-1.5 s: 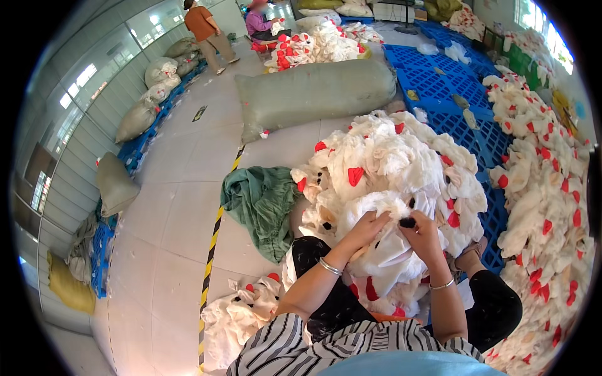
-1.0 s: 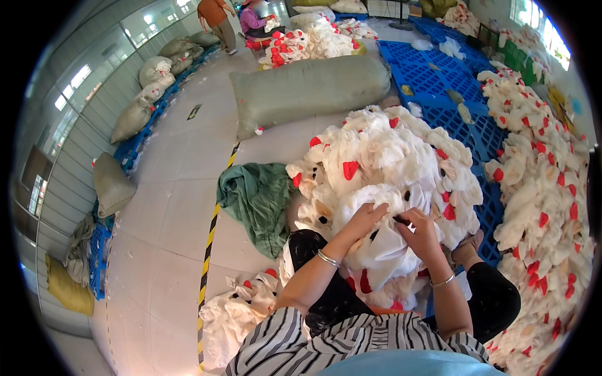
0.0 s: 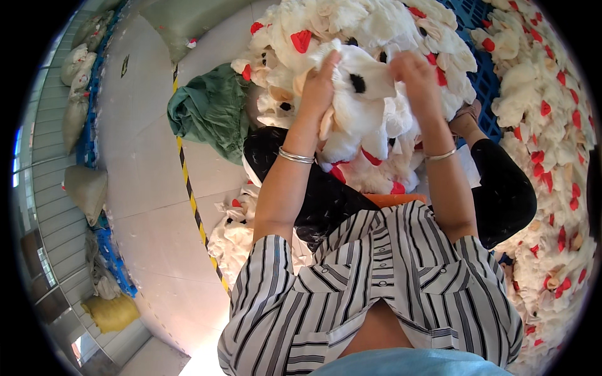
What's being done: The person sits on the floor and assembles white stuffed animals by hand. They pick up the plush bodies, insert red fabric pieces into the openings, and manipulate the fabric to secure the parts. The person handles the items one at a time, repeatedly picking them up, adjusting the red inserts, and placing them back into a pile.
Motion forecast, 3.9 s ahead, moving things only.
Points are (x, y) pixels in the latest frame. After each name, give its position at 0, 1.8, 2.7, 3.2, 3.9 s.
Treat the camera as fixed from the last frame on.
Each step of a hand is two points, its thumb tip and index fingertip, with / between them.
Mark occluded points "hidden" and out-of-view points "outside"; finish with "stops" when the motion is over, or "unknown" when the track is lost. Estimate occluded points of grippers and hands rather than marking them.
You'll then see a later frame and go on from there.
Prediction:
white plush animal skin with red feet: (357, 103) (374, 85) (435, 91) (365, 96) (384, 99)
left hand: (334, 51)/(343, 63) (361, 67)/(358, 69) (309, 55)/(314, 41) (273, 50)/(278, 44) (282, 48)/(290, 42)
right hand: (398, 57)/(394, 70) (391, 110)/(406, 96) (576, 144)/(580, 115) (470, 61)/(461, 58) (493, 84)/(487, 78)

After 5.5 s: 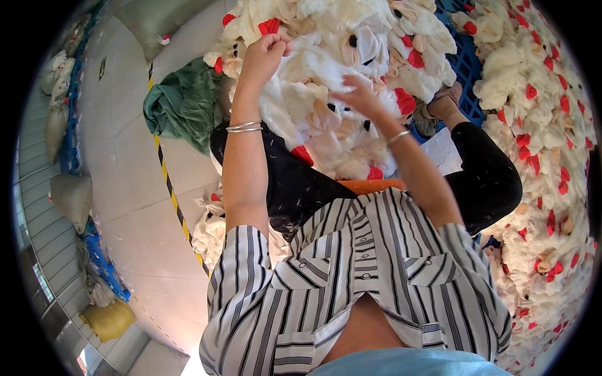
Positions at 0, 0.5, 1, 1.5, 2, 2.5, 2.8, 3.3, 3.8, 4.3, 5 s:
white plush animal skin with red feet: (315, 85) (334, 99) (353, 131) (355, 105) (349, 95) (334, 91) (320, 88) (326, 89) (326, 97) (344, 81) (343, 91)
left hand: (284, 43)/(289, 41) (310, 61)/(301, 50) (339, 89)/(349, 79) (374, 102)/(366, 54) (325, 48)/(333, 43) (276, 28)/(307, 32) (240, 27)/(280, 20) (256, 29)/(293, 28) (264, 30)/(282, 26) (234, 37)/(243, 33) (325, 46)/(323, 62)
right hand: (333, 90)/(342, 82) (384, 93)/(367, 83) (394, 92)/(385, 77) (390, 64)/(384, 60) (393, 74)/(388, 65) (373, 78)/(369, 72) (420, 56)/(409, 53) (372, 64)/(357, 62) (392, 69)/(386, 75) (464, 63)/(456, 66) (374, 75)/(370, 73)

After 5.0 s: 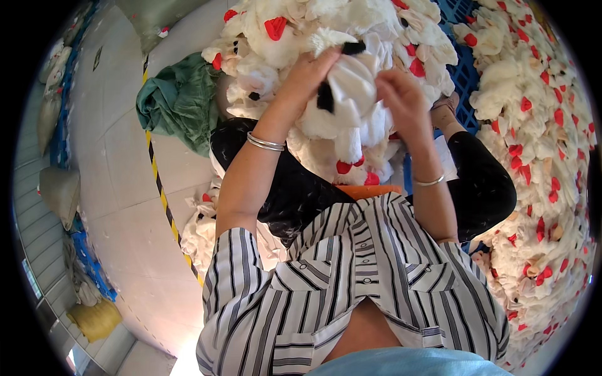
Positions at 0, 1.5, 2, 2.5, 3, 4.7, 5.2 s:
white plush animal skin with red feet: (348, 96) (348, 86) (346, 86) (350, 110) (356, 80) hidden hidden
left hand: (335, 50)/(330, 65) (340, 46)/(344, 61) (338, 44)/(344, 64) (330, 46)/(328, 56) (292, 31)/(303, 32) (316, 37)/(322, 45) (323, 48)/(326, 54)
right hand: (382, 82)/(378, 80) (350, 102)/(358, 80) (346, 98)/(348, 86) (368, 168)/(370, 180) (380, 11)/(361, 8) (504, 71)/(501, 61) (358, 69)/(366, 69)

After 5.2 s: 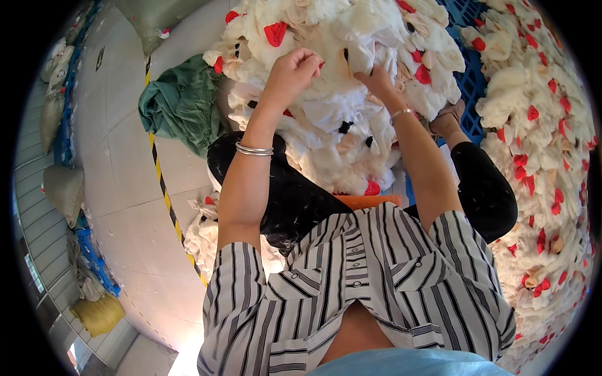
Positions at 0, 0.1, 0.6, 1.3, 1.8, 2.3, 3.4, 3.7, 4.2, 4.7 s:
white plush animal skin with red feet: (354, 56) (349, 65) (394, 119) (334, 158) (349, 155) (353, 146) (333, 145) (318, 189) (340, 127) (337, 129)
left hand: (319, 59)/(322, 65) (327, 66)/(327, 70) (355, 114)/(364, 71) (347, 149)/(369, 130) (357, 119)/(365, 97) (327, 95)/(332, 83) (265, 68)/(272, 70) (354, 92)/(350, 78) (337, 64)/(339, 82) (343, 66)/(350, 80)
right hand: (358, 75)/(366, 74) (354, 91)/(360, 95) (413, 109)/(394, 107) (370, 109)/(349, 110) (383, 105)/(379, 87) (432, 88)/(427, 82) (474, 87)/(468, 80) (433, 77)/(423, 72) (406, 91)/(400, 89) (365, 107)/(359, 99)

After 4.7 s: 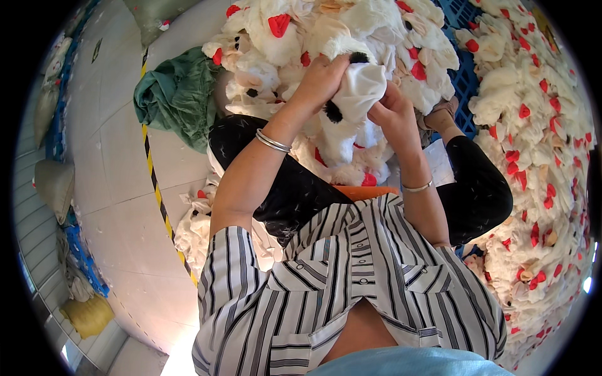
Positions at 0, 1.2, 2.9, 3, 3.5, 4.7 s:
white plush animal skin with red feet: (350, 102) (333, 119) stops
left hand: (346, 54)/(351, 69) (330, 92)/(324, 89) (349, 70)/(355, 67) (348, 68)/(350, 65) (357, 72)/(357, 68) (359, 71)/(364, 74)
right hand: (367, 94)/(361, 86) (362, 88)/(360, 80) (357, 86)/(359, 77) (360, 83)/(364, 76) (372, 78)/(371, 75) (384, 74)/(394, 81)

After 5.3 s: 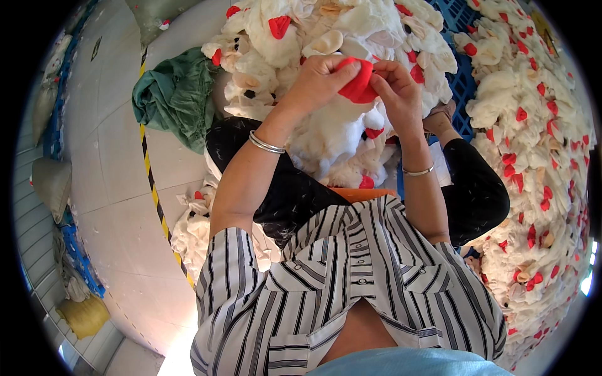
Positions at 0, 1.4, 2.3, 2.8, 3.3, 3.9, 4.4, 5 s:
white plush animal skin with red feet: (335, 122) (341, 117) (341, 121) (340, 121) (341, 119) (343, 121) (344, 107) (353, 106)
left hand: (353, 67)/(361, 63) (357, 67)/(362, 66) (364, 71)/(363, 67) (357, 75)/(356, 71) (351, 68)/(345, 69) (351, 69)/(356, 61) (288, 40)/(299, 45) (234, 18)/(251, 27)
right hand: (373, 77)/(375, 68) (392, 84)/(390, 74) (384, 81)/(384, 71) (379, 88)/(367, 80) (399, 75)/(400, 70) (402, 66)/(402, 55) (448, 80)/(442, 74) (460, 95)/(453, 74)

